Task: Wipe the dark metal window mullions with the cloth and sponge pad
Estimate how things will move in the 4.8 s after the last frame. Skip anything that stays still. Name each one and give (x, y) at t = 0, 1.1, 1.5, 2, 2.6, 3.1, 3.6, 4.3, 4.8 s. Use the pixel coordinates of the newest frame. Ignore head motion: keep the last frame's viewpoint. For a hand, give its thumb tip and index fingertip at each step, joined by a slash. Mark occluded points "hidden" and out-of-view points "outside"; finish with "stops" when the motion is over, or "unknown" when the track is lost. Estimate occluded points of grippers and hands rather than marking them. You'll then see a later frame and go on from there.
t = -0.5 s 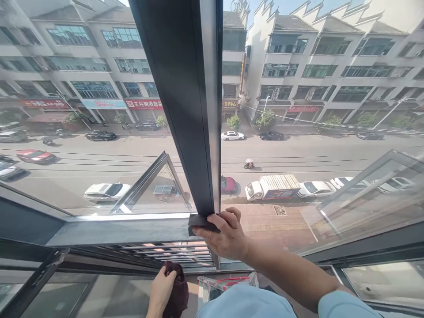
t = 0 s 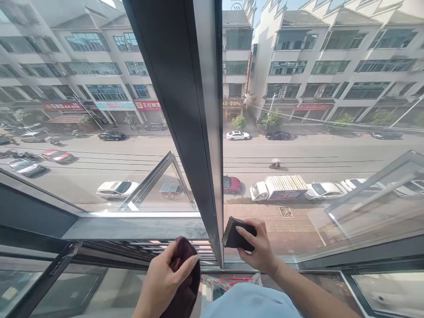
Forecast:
maroon cloth: (185, 276) (202, 228) (201, 229) (200, 227) (202, 229) (202, 228) (201, 226) (211, 233) (215, 241)
black sponge pad: (238, 234) (242, 236) (240, 238) (242, 239) (242, 240) (242, 241) (244, 240) (250, 237) (245, 234)
left hand: (194, 252)/(188, 248) (210, 217)/(197, 218) (210, 215)/(197, 218) (210, 215)/(194, 213) (210, 214)/(194, 212) (209, 213)/(194, 208) (208, 219)/(204, 218) (219, 209)/(216, 211) (208, 216)/(197, 212)
right hand: (243, 245)/(237, 229) (246, 247)/(241, 228) (244, 250)/(239, 231) (246, 250)/(240, 231) (246, 251)/(240, 232) (247, 252)/(240, 233) (247, 252)/(242, 233) (253, 247)/(249, 229) (249, 245)/(243, 227)

